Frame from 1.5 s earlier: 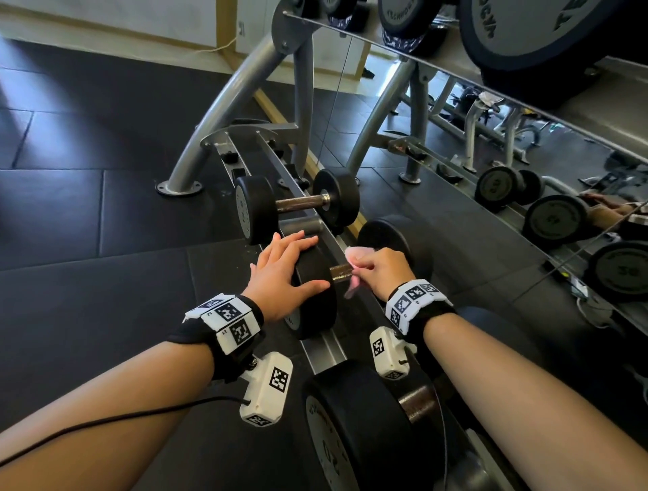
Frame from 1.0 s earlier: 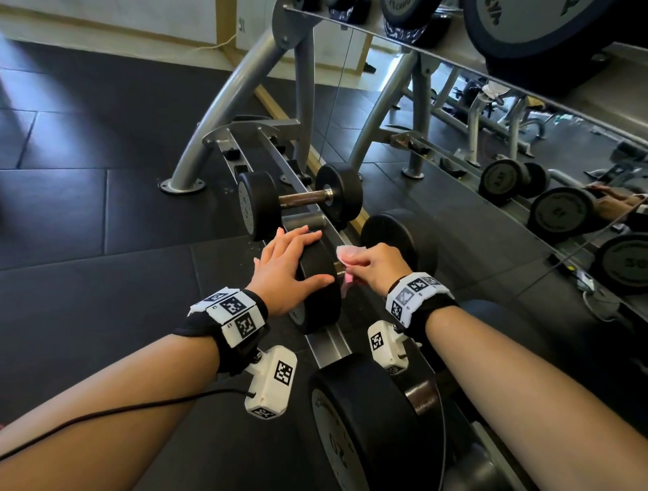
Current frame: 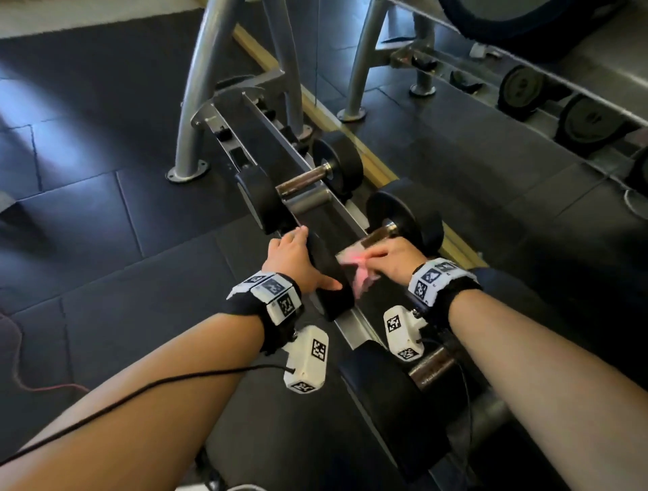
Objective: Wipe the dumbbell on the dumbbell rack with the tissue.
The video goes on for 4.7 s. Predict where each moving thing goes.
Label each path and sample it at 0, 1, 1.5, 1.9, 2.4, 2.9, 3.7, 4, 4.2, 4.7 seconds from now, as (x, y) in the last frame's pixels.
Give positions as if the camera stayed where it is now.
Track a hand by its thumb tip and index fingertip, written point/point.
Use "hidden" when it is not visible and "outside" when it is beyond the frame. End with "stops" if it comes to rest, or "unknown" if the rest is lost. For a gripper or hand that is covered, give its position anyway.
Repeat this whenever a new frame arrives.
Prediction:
pink tissue: (357, 265) (387, 266) (359, 266) (365, 265) (371, 261) (379, 256) (360, 258) (382, 255) (364, 253) (373, 208)
left hand: (338, 285)/(301, 225) (341, 281)/(304, 223) (341, 284)/(303, 225) (340, 283)/(304, 224) (340, 284)/(303, 224) (341, 282)/(304, 222) (329, 288)/(305, 230) (323, 262)/(306, 230) (319, 268)/(306, 232) (315, 272)/(305, 232)
right hand: (358, 266)/(353, 262) (391, 286)/(392, 279) (352, 261)/(358, 254) (361, 266)/(362, 255) (367, 260)/(379, 252) (378, 252)/(385, 249) (356, 261)/(355, 251) (380, 251)/(385, 242) (364, 247)/(361, 244) (375, 232)/(363, 202)

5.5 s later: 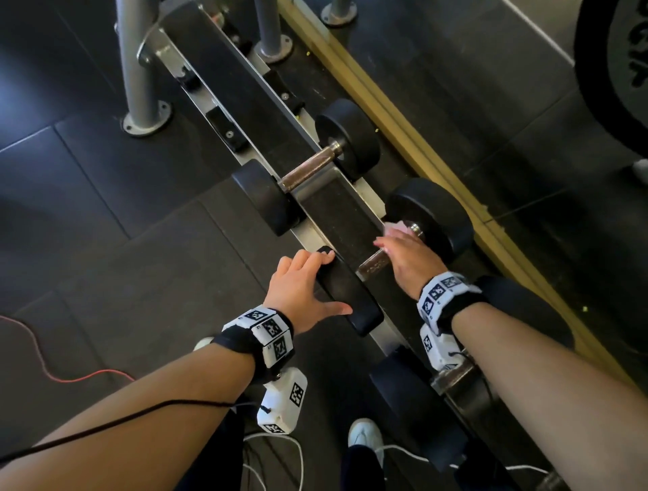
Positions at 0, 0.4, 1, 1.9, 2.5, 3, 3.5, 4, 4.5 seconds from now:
pink tissue: (396, 232) (362, 264) (369, 259) (255, 150) (268, 159) (305, 148) (301, 154) (289, 157) (279, 159)
left hand: (349, 308)/(329, 252) (349, 308)/(329, 253) (349, 307)/(331, 252) (250, 144)/(251, 146) (252, 160)/(252, 141) (271, 170)/(255, 146) (276, 185)/(257, 155) stops
right hand: (390, 254)/(375, 244) (362, 258)/(354, 266) (383, 275)/(367, 265) (261, 137)/(256, 116) (280, 147)/(287, 137) (311, 144)/(311, 137) (310, 168)/(299, 150) (298, 166)/(284, 165) (287, 175)/(274, 171)

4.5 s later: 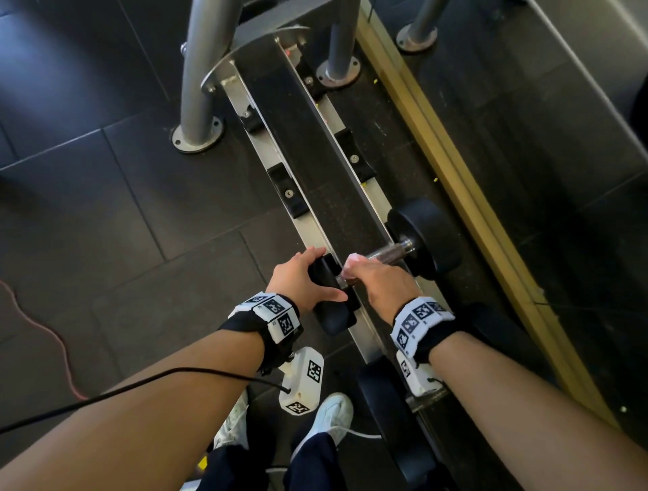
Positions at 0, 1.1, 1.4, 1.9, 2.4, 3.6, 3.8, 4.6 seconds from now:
pink tissue: (351, 265) (353, 270) (380, 247) (389, 278) (394, 270) (400, 276) (378, 275) (376, 293)
right hand: (357, 285)/(344, 278) (358, 274)/(345, 276) (379, 278)/(362, 259) (393, 273)/(394, 264) (391, 267)/(395, 258) (405, 274)/(408, 265) (375, 276)/(377, 265) (374, 287)/(377, 291)

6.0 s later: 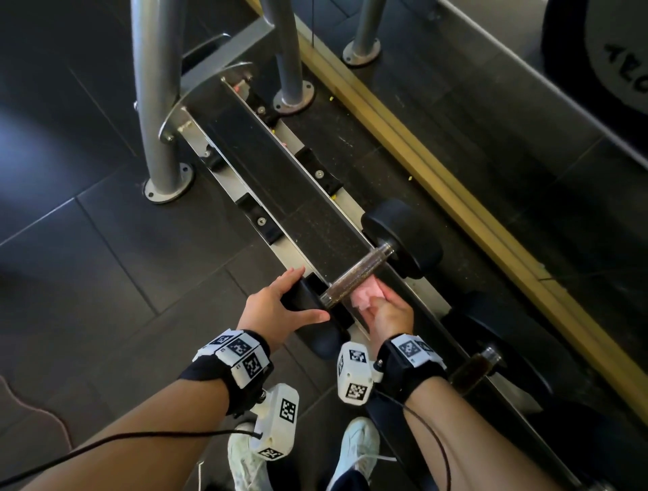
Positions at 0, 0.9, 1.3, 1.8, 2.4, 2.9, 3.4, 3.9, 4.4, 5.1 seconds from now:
pink tissue: (366, 294) (350, 301) (350, 288) (375, 278) (364, 292) (347, 240) (346, 265) (349, 266) (345, 256) (350, 265)
right hand: (365, 297)/(364, 279) (348, 302)/(343, 289) (347, 299)/(336, 286) (367, 287)/(376, 268) (359, 298)/(362, 277) (360, 242)/(339, 235) (346, 259)/(336, 263) (354, 274)/(343, 264) (344, 253)/(341, 255) (355, 271)/(348, 268)

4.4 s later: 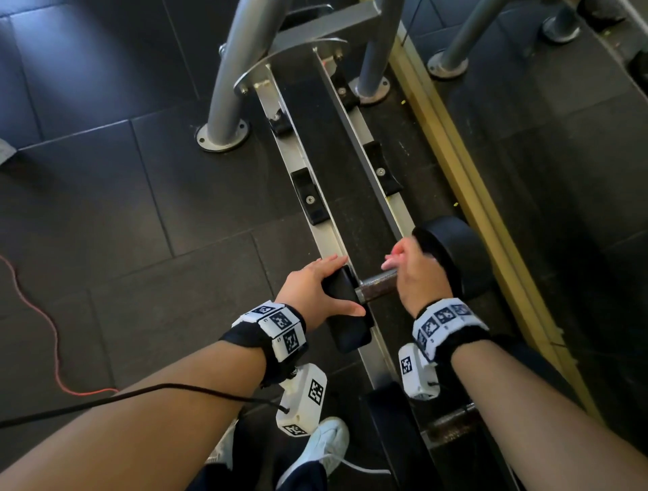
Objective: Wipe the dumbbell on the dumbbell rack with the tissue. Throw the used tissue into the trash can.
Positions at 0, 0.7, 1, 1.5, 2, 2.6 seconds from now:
pink tissue: (393, 259) (396, 270) (377, 286) (396, 323) hidden hidden
left hand: (360, 311)/(345, 254) (361, 311)/(343, 253) (361, 311)/(342, 250) (328, 320)/(328, 289) unknown
right hand: (392, 256)/(389, 257) (398, 277)/(393, 272) (378, 296)/(371, 294) (401, 308)/(407, 307) unknown

